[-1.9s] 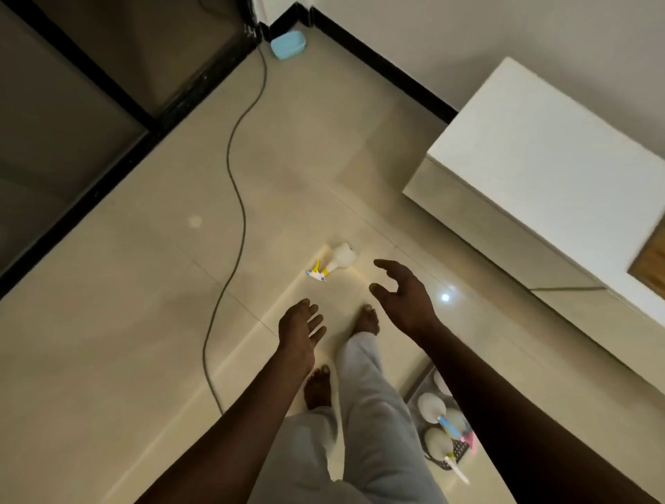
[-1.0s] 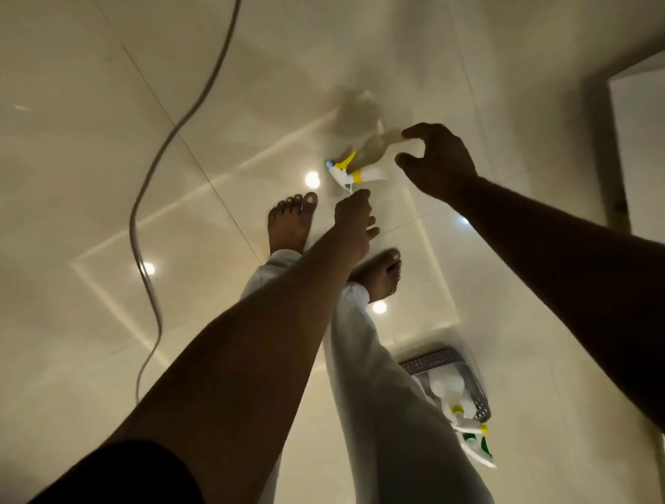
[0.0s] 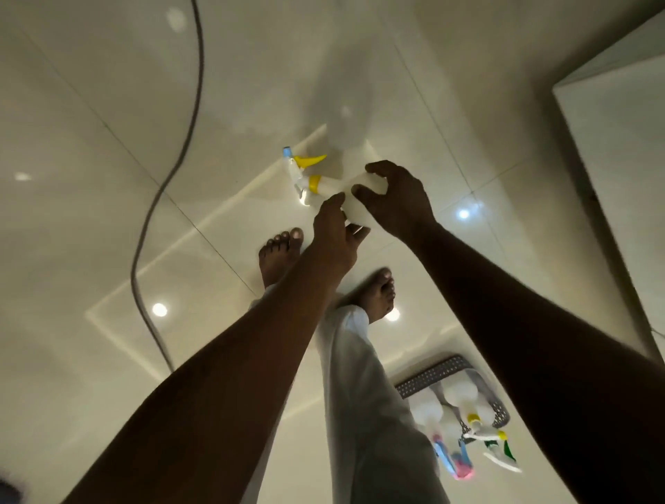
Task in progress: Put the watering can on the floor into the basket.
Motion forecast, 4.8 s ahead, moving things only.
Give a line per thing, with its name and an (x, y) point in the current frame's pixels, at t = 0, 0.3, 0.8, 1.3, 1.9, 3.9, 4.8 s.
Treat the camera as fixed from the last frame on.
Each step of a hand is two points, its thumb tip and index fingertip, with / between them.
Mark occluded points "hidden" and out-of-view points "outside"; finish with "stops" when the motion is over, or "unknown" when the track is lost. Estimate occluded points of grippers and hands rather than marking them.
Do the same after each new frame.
white spray bottle with yellow trigger and blue nozzle: (341, 192) (356, 190) (413, 290) (454, 481) outside (401, 427) (401, 427)
left hand: (349, 197)/(351, 196) (348, 205)/(356, 191) (383, 287)/(416, 271) (451, 474)/(478, 463) outside/(419, 495) (430, 404)/(430, 406) (545, 479)/(555, 464)
right hand: (355, 187)/(368, 166) (370, 211)/(398, 180) (408, 317)/(440, 297) (433, 493)/(463, 466) outside (385, 475)/(397, 476) outside

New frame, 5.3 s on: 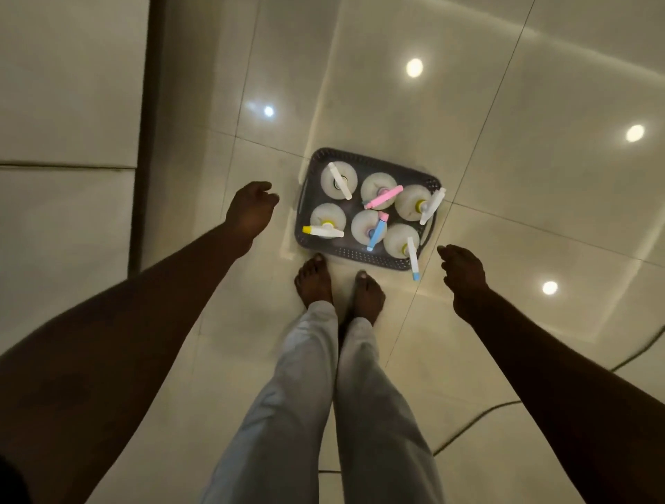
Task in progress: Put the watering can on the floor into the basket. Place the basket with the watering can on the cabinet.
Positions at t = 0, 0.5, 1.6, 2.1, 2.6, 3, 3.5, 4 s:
white spray bottle with yellow trigger and blue nozzle: (402, 243) (402, 243) (449, 281) (288, 382) outside outside outside outside
gray plastic basket of spray bottles: (368, 210) (369, 207) (358, 239) (124, 381) outside outside outside outside
left hand: (277, 196)/(272, 187) (301, 196)/(293, 187) (208, 243)/(222, 242) outside outside outside outside outside
right hand: (439, 246)/(445, 248) (432, 236)/(425, 233) (512, 234)/(495, 235) (318, 265)/(288, 283) outside outside outside outside

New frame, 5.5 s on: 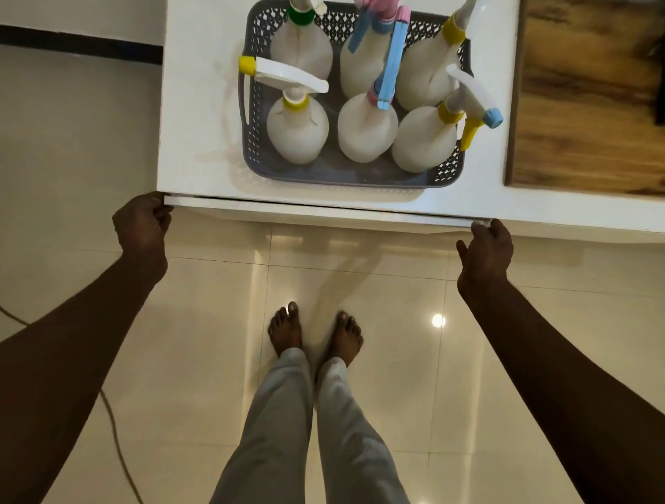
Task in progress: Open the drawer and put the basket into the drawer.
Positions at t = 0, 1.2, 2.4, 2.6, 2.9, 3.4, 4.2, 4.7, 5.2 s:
white spray bottle with yellow trigger and blue nozzle: (430, 133) (430, 133) (431, 136) (431, 157) (425, 234) (399, 343) (368, 305) stops
gray plastic basket of spray bottles: (353, 99) (353, 99) (357, 101) (355, 121) (347, 196) (333, 309) (324, 279) stops
white cabinet drawer: (327, 215) (323, 301) (327, 317) stops
left hand: (166, 202)/(171, 195) (160, 370)/(153, 356) (235, 86)/(244, 79) (238, 98)/(244, 97) (222, 176)/(227, 169) (220, 297)/(228, 287) (254, 280)/(254, 274) (256, 281)/(258, 274) (185, 340)/(163, 314)
right hand: (474, 227)/(490, 220) (461, 373)/(475, 365) (473, 105)/(469, 103) (473, 125)/(468, 120) (481, 197)/(469, 192) (444, 313)/(436, 304) (395, 286)/(392, 280) (393, 284)/(389, 279) (447, 345)/(449, 326)

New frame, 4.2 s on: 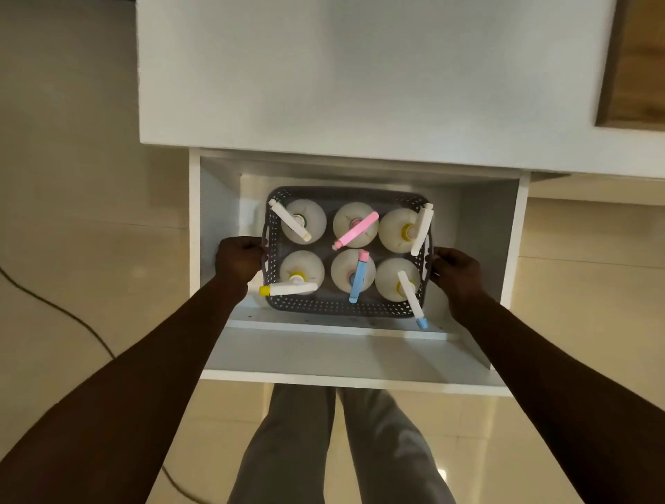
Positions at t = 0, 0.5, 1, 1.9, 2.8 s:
white spray bottle with yellow trigger and blue nozzle: (399, 282) (397, 278) (400, 278) (406, 230) hidden
gray plastic basket of spray bottles: (347, 251) (346, 251) (348, 251) (351, 210) hidden
white cabinet drawer: (353, 296) (353, 296) (353, 296) (355, 262) (364, 176)
left hand: (266, 252)/(267, 245) (269, 254)/(272, 246) (185, 323)/(158, 292) (154, 304)/(157, 303) (129, 155)/(166, 166)
right hand: (433, 260)/(429, 253) (428, 257)/(424, 251) (502, 333)/(505, 310) (534, 327)/(534, 326) (574, 165)/(559, 178)

